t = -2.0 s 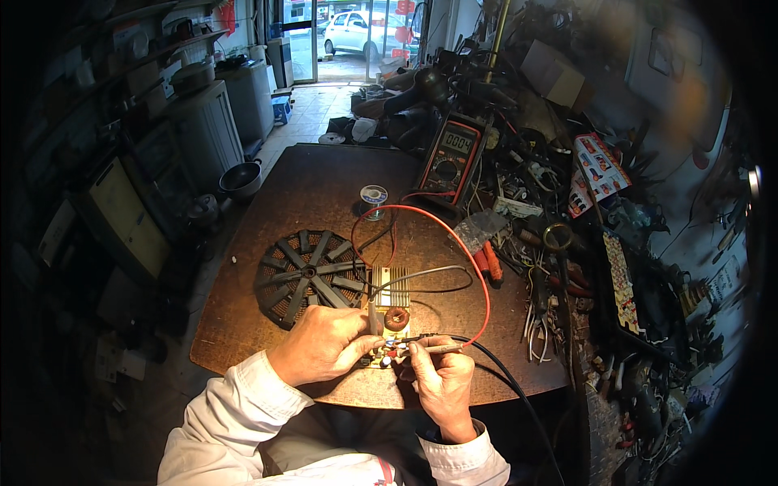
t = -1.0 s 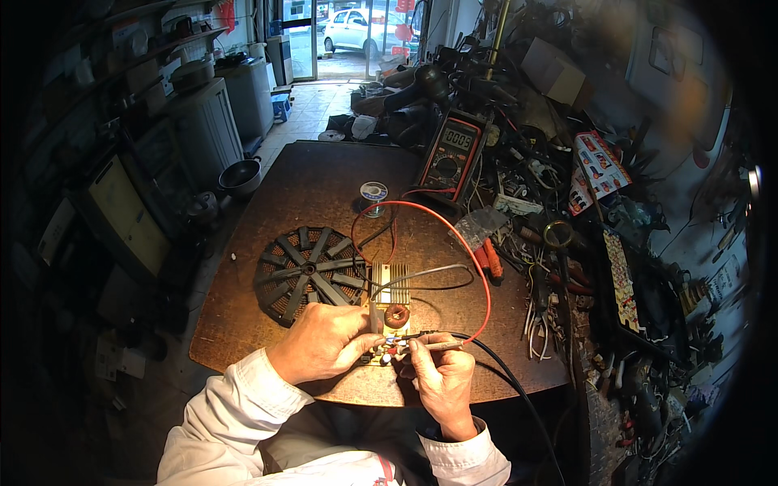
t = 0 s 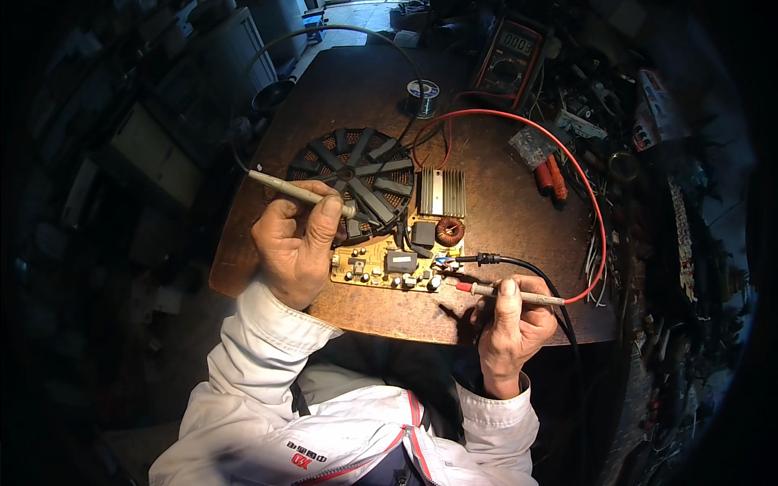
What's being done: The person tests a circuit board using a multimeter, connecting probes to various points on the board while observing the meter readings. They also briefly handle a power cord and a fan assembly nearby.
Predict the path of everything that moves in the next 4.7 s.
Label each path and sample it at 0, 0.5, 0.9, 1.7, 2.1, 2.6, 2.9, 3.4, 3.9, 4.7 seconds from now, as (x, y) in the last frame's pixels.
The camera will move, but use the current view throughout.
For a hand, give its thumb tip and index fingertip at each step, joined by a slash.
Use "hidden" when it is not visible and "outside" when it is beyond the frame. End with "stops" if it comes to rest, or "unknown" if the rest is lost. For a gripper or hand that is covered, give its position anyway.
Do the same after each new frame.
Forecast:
gray multimeter probe with black lead: (304, 194) (246, 253) (251, 248) stops
left hand: (334, 203)/(331, 196) (259, 253)/(258, 246) (265, 247)/(264, 241) (264, 249)/(261, 247) (270, 249)/(267, 249) stops
right hand: (504, 280)/(499, 286) (527, 284)/(516, 290) (525, 279)/(514, 288) (523, 276)/(512, 286) (526, 274)/(515, 285) (526, 273)/(515, 283) (525, 274)/(515, 284) (518, 275)/(508, 285) stops

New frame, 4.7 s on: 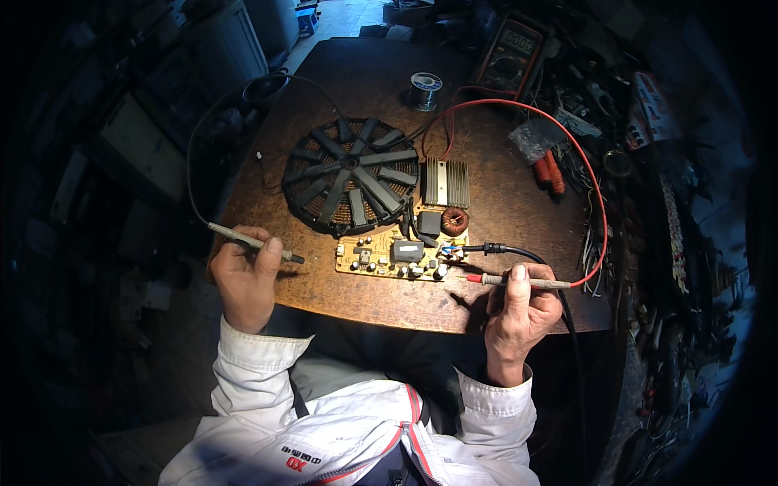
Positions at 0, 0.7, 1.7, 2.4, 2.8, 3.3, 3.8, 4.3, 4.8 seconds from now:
red-tipped multimeter probe with red lead: (517, 282) (510, 280) (499, 275) stops
gray multimeter probe with black lead: (255, 243) (254, 246) (268, 251) (395, 215) (410, 235) (411, 236) (411, 237) (422, 242) (418, 242)
left hand: (273, 241)/(267, 239) (274, 244)/(267, 244) (295, 258)/(285, 246) (415, 239)/(415, 224) (424, 256)/(428, 236) (426, 259)/(430, 239) stops
right hand: (516, 265)/(507, 276) (507, 264)/(502, 273) (492, 265)/(492, 265) stops

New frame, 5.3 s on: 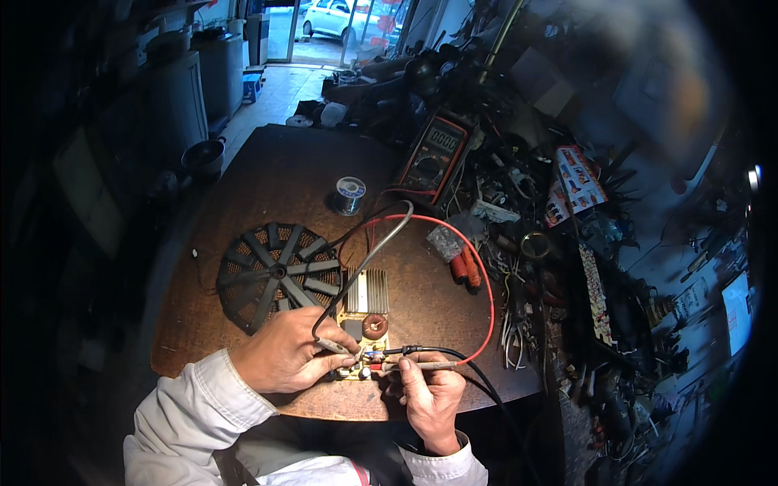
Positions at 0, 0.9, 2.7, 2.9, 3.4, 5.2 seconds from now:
red-tipped multimeter probe with red lead: (416, 366) (444, 373) (458, 380) (458, 380) (457, 379) (414, 364)
gray multimeter probe with black lead: (337, 349) (282, 287) (221, 263) (223, 263) (224, 264) (245, 276)
left hand: (349, 365)/(352, 348) (304, 299)/(310, 298) (221, 250)/(237, 270) (218, 250)/(236, 271) (220, 251)/(237, 271) (252, 267)/(258, 284)
right hand: (401, 361)/(400, 360) (445, 362)/(441, 363) (470, 366)/(454, 378) (467, 365)/(452, 377) (463, 363)/(449, 376) (402, 360)/(399, 358)

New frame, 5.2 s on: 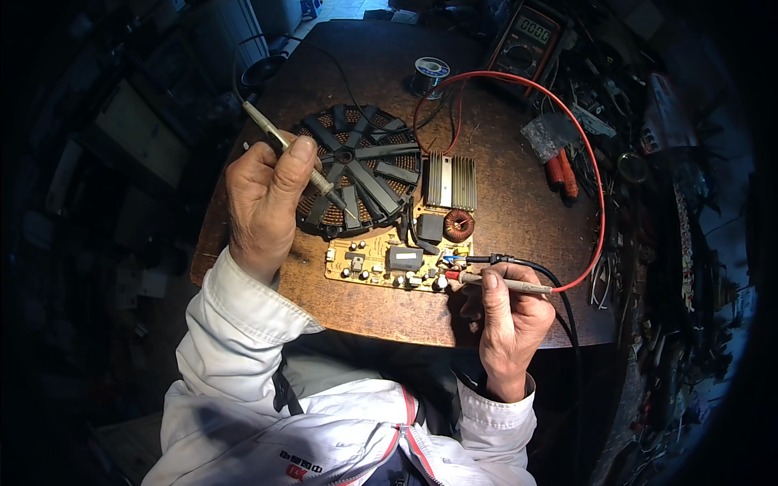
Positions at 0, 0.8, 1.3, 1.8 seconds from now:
red-tipped multimeter probe with red lead: (497, 282) (495, 278) (495, 274) (513, 284)
gray multimeter probe with black lead: (295, 156) (292, 153) (245, 183) (285, 229)
left hand: (304, 142)/(314, 167) (307, 145)/(318, 168) (253, 178)/(273, 185) (299, 241)/(299, 227)
right hand: (485, 275)/(481, 272) (487, 267)/(479, 271) (486, 261)/(482, 270) (515, 266)/(507, 275)

